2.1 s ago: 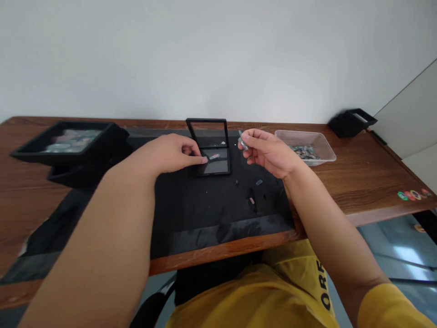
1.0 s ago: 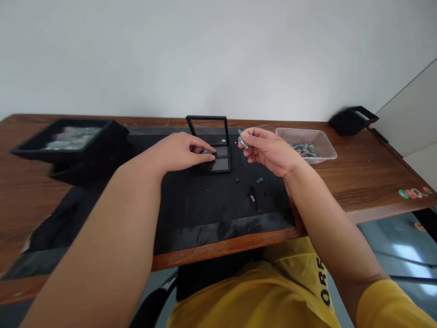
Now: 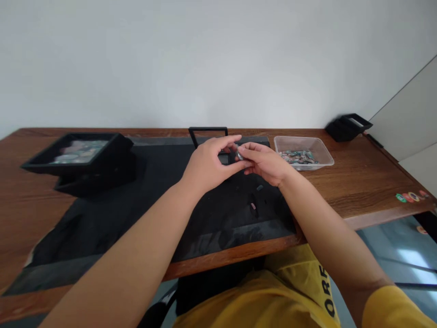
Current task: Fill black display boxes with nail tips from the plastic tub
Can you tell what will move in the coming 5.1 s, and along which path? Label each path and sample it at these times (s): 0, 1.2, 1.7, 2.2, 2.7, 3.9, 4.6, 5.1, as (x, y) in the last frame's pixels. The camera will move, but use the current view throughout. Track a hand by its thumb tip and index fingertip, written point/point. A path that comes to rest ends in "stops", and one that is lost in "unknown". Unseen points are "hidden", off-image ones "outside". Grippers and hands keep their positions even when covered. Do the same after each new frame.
silver-grey nail tip: (238, 155) (231, 172) hidden hidden hidden (230, 153) (233, 150) (233, 149)
left hand: (247, 162)/(242, 138) (240, 159)/(241, 148) (234, 174)/(235, 166) (235, 176)/(235, 170) (233, 171)/(234, 167) (229, 156)/(232, 151) (232, 155)/(235, 146) (233, 152)/(235, 144)
right hand: (232, 148)/(241, 153) (235, 148)/(243, 152) (245, 163)/(243, 162) (246, 171)/(242, 165) (240, 164)/(241, 159) (233, 167)/(229, 159) (231, 161)/(229, 157) (231, 148)/(231, 153)

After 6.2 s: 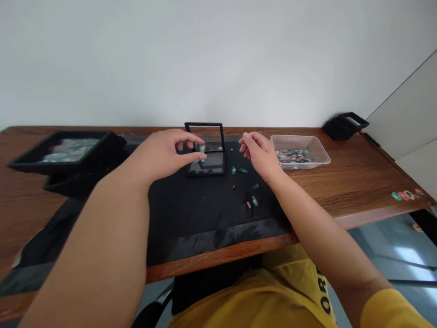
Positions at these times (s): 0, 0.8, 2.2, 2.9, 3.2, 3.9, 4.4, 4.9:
black hinged display box: (206, 150) (206, 150) (206, 150) (208, 157) (208, 155) (212, 156) (212, 157) (215, 160)
silver-grey nail tip: (202, 149) (208, 159) (214, 167) stops
blue nail tip: (234, 170) (232, 170) (220, 163) (220, 165) (230, 164) stops
green nail tip: (244, 170) hidden hidden hidden hidden (242, 170) (241, 162) (235, 157)
left hand: (205, 153)/(202, 147) (210, 162)/(207, 154) (193, 131)/(176, 106) (203, 140)/(204, 126) (200, 138)/(201, 125) (203, 140)/(205, 127) (203, 140)/(207, 127) (209, 143)/(214, 131)
right hand: (241, 131)/(241, 144) (233, 169)/(234, 163) (223, 162)/(219, 163) (224, 166)/(220, 167) (243, 162)/(236, 157) (246, 170)/(247, 169) (245, 162)/(245, 164) (242, 158)/(238, 158)

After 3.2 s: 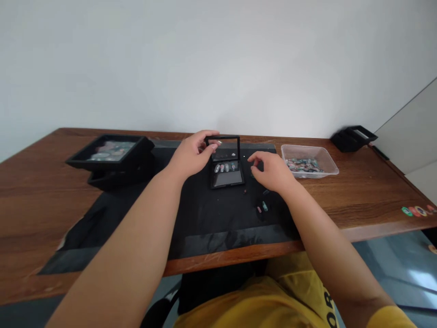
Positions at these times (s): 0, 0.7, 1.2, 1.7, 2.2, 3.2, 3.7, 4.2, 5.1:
black hinged display box: (225, 161) (229, 162) (229, 162) (233, 166) stops
green nail tip: hidden (253, 176) (252, 168) (247, 163) (247, 168) (247, 169) (247, 169) hidden hidden
left hand: (217, 145)/(218, 133) (219, 147)/(221, 135) (220, 147)/(223, 135) (225, 150)/(229, 139) (225, 149)/(229, 140) (224, 153)/(231, 141) stops
right hand: (254, 168)/(247, 164) (256, 176)/(256, 175) (256, 169)/(256, 171) (253, 165)/(249, 165) (252, 164)/(245, 162) (251, 159)/(245, 155) (252, 161)/(246, 154) (249, 166)/(241, 164) (246, 171)/(241, 164)

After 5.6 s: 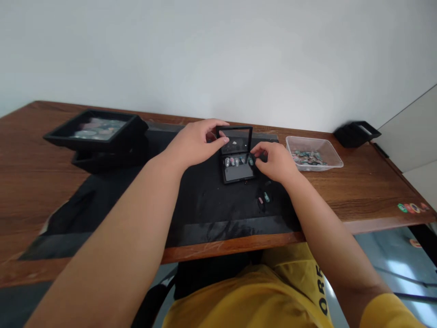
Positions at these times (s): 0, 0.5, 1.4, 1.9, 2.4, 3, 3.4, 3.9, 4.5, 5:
dark teal nail tip: hidden hidden hidden hidden (266, 185) (263, 176) (249, 160) (259, 146) (255, 149) (253, 146)
left hand: (226, 140)/(229, 128) (226, 139)/(229, 128) (226, 141)/(231, 128) (226, 140)/(230, 128) (223, 138)/(227, 126) (224, 139)/(227, 127) (229, 138)/(231, 124) (257, 153)/(259, 143) (258, 153)/(259, 146) (258, 149)/(252, 147)
right hand: (259, 160)/(250, 154) (254, 162)/(247, 156) (249, 162)/(247, 155) (250, 156)/(247, 151) (269, 187)/(269, 180) (267, 176)/(268, 179) (243, 163)/(251, 163) (258, 143)/(267, 153) (256, 144)/(261, 153) (255, 145)/(259, 151)

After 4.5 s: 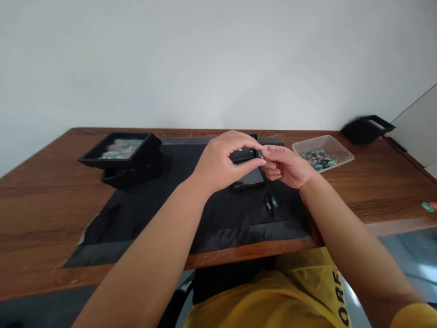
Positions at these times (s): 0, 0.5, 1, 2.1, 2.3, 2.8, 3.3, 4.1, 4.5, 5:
dark teal nail tip: (260, 155) (257, 152) (258, 153) (255, 150) (254, 150) (260, 148) (256, 156) (239, 179) (238, 179) (235, 178)
left hand: (264, 159)/(263, 152) (263, 155)/(257, 153) (257, 152)/(254, 156) (261, 152)/(253, 155) (261, 153)/(254, 154) (259, 158)/(256, 139) (259, 163)/(257, 156) (239, 182)/(236, 175) (238, 186)/(234, 179) (234, 186)/(231, 178)
right hand: (260, 151)/(266, 158) (259, 152)/(264, 156) (258, 143)/(267, 151) (252, 146)/(257, 151) (253, 147)/(256, 149) (257, 143)/(270, 152) (249, 154)/(263, 159) (258, 142)/(265, 152) (256, 144)/(264, 155) (260, 174)/(265, 181)

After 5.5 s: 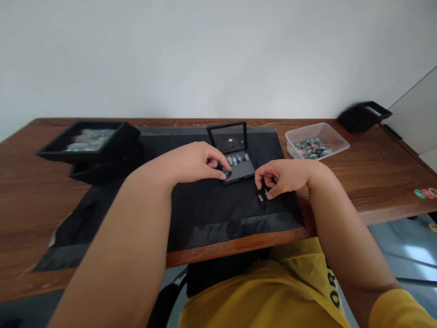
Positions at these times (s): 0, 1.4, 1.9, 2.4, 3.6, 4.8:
teal and pink nail tip: (266, 192) (249, 158) (234, 167) (233, 169) hidden hidden
pink nail tip: (260, 198) (249, 174) (228, 157) (225, 151) (232, 157) (235, 152)
left hand: (225, 176)/(227, 174) (249, 176)/(244, 180) (230, 158)/(221, 161) (229, 151)/(230, 146) (237, 158)/(241, 147) (235, 151)/(238, 138)
right hand: (268, 199)/(261, 192) (250, 160)/(257, 159) (239, 169)/(235, 168) (236, 168)/(239, 165) (231, 162)/(228, 156) (234, 154)/(226, 149)

